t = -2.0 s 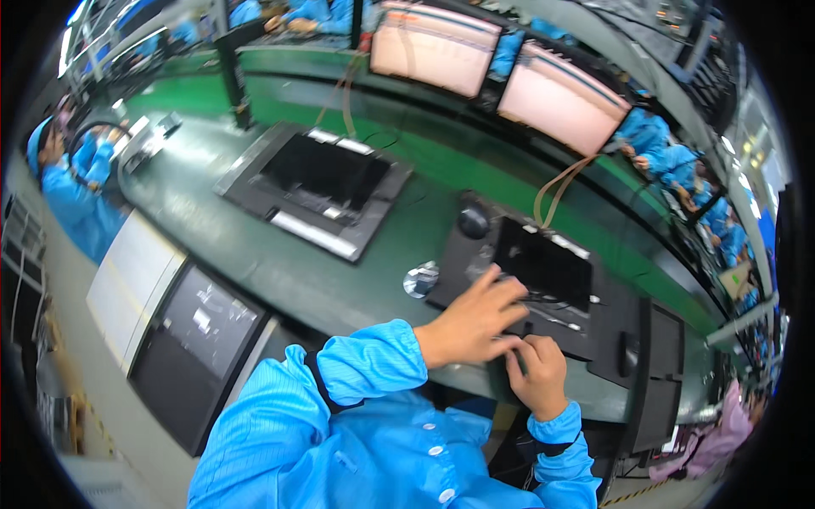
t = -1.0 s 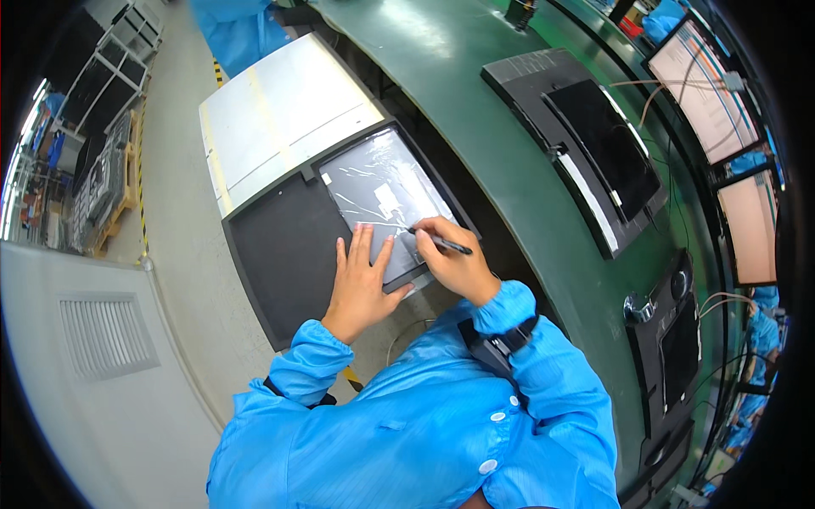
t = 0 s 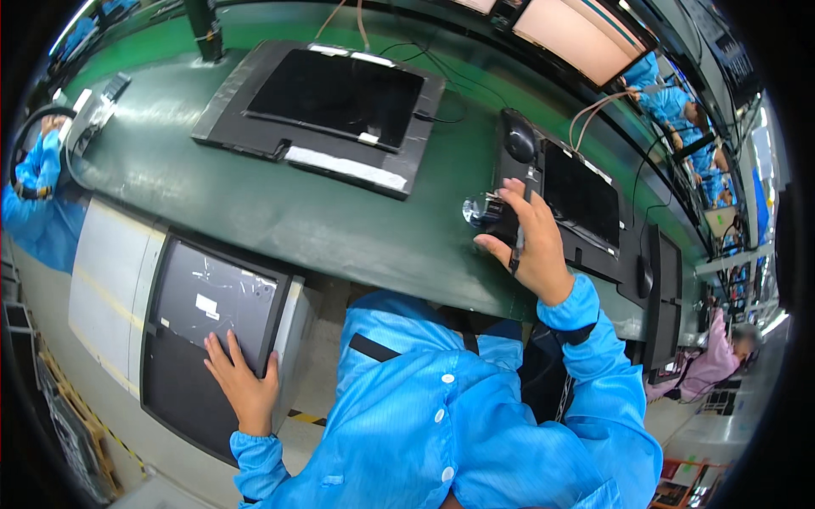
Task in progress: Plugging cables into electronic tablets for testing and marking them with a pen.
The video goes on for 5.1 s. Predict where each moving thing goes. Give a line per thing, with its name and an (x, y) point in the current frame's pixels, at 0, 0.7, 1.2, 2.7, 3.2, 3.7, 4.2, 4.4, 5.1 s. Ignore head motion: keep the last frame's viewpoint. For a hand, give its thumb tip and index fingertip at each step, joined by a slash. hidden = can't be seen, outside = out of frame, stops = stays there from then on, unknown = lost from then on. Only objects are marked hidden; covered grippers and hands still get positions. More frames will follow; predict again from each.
black pen: (521, 229) (505, 220) (434, 236) (414, 264) (276, 337) (223, 388) (223, 390) (283, 351) (505, 215)
gray tablet in protective film: (336, 97) (336, 97) (336, 97) (167, 399) (200, 392) stops
left hand: (268, 359)/(228, 333) (258, 360)/(218, 333) (312, 280)/(291, 240) (135, 404)/(138, 391) (179, 397)/(167, 393) (192, 402)/(185, 390) (191, 403)/(178, 393) (191, 402)/(175, 393) (273, 355)/(228, 333)
right hand: (480, 237)/(501, 193) (481, 228)/(493, 195) (445, 256)/(434, 229) (429, 259)/(424, 254) (258, 354)/(240, 338) (214, 404)/(213, 401) (208, 398)/(200, 393) (260, 357)/(241, 344) (478, 226)/(494, 193)

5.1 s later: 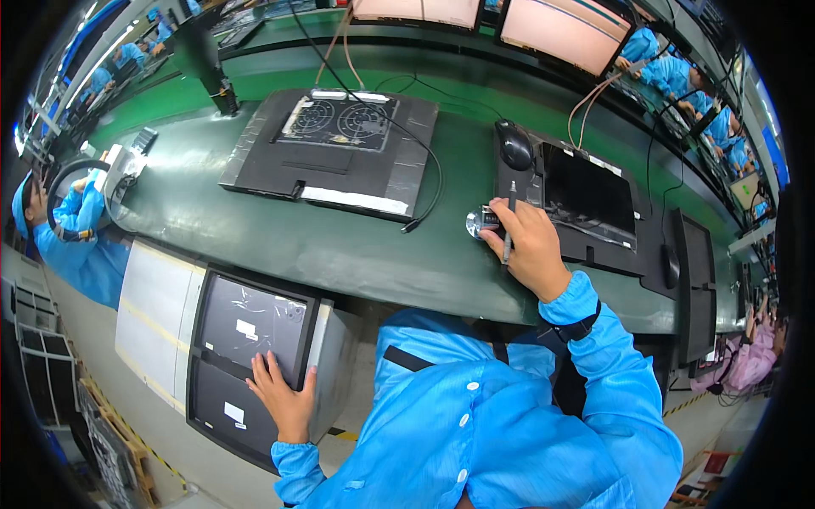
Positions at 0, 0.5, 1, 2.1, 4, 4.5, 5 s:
black pen: (509, 224) (521, 239) (537, 241) (502, 273) stops
gray tablet in protective film: (252, 328) (254, 324) (167, 286) hidden hidden hidden hidden
gray tablet in protective film: (237, 410) (234, 408) (153, 355) hidden hidden hidden hidden
black two-slot foam tray: (247, 369) (248, 366) (160, 321) hidden hidden hidden (559, 226)
left hand: (310, 372)/(268, 354) (306, 389)/(268, 372) (196, 331)/(173, 321) (470, 283)/(487, 233) unknown
right hand: (486, 238)/(495, 205) (500, 240)/(512, 198) (519, 232)/(527, 197) (487, 299)/(502, 282) (489, 309)/(495, 302) stops

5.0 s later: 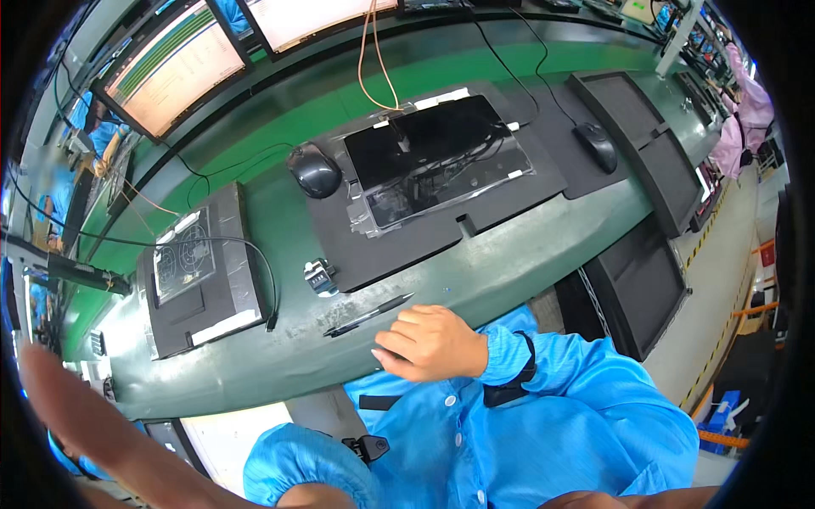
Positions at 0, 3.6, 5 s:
black two-slot foam tray: (646, 140) (662, 140) (267, 483)
right hand: (378, 350)/(383, 343) (639, 212)/(653, 194) (330, 431)/(307, 426)

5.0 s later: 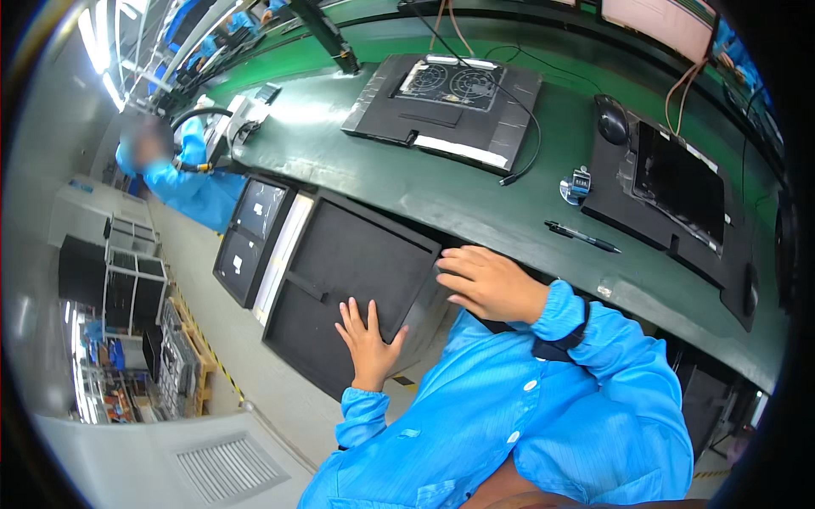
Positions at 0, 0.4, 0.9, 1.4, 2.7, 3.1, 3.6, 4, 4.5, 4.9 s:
black two-slot foam tray: (341, 295) (368, 275) stops
left hand: (406, 331)/(370, 304) (411, 318)/(386, 288) (521, 206)/(518, 213) (512, 198)/(497, 214) (511, 184)/(494, 199) stops
right hand: (456, 298)/(445, 278) (590, 289)/(595, 279) (637, 304)/(644, 314) (639, 294)/(646, 307) (638, 285)/(643, 301) stops

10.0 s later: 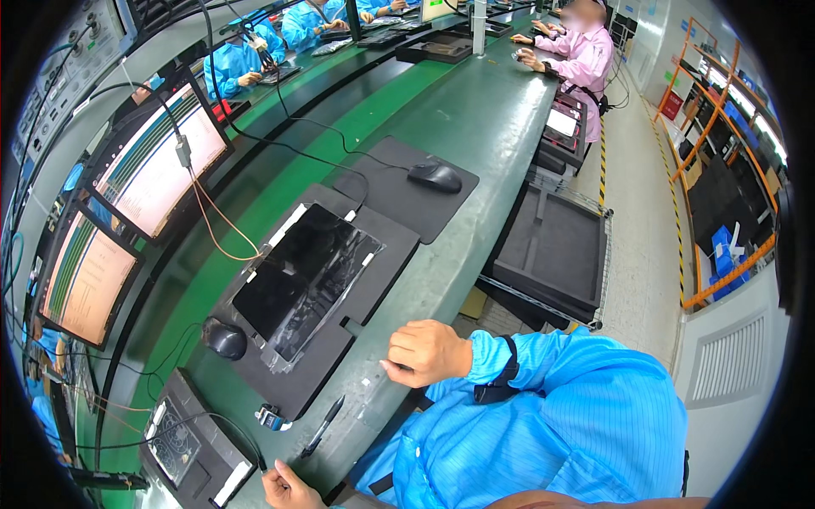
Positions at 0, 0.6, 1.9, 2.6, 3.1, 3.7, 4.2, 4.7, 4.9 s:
gray tablet in protective film: (307, 280) (307, 280) (307, 280) (307, 280) (307, 280) (304, 270) outside outside outside
black test cable with silver plug: (327, 162) (327, 162) (327, 162) (327, 162) (323, 161) (297, 142) (340, 179) (376, 210) (376, 210)
left hand: (279, 459)/(287, 473) (278, 459)/(286, 472) (287, 451)/(295, 468) (362, 446)/(341, 437) (361, 307)/(316, 281) (340, 279)/(309, 243) outside outside outside
right hand: (386, 362)/(407, 361) (387, 361)/(407, 360) (398, 353)/(408, 352) (378, 233)/(367, 217) (363, 215)/(353, 209) (365, 156)/(353, 145) (363, 292)/(338, 282) (410, 217)/(396, 189) (434, 193)/(428, 164)

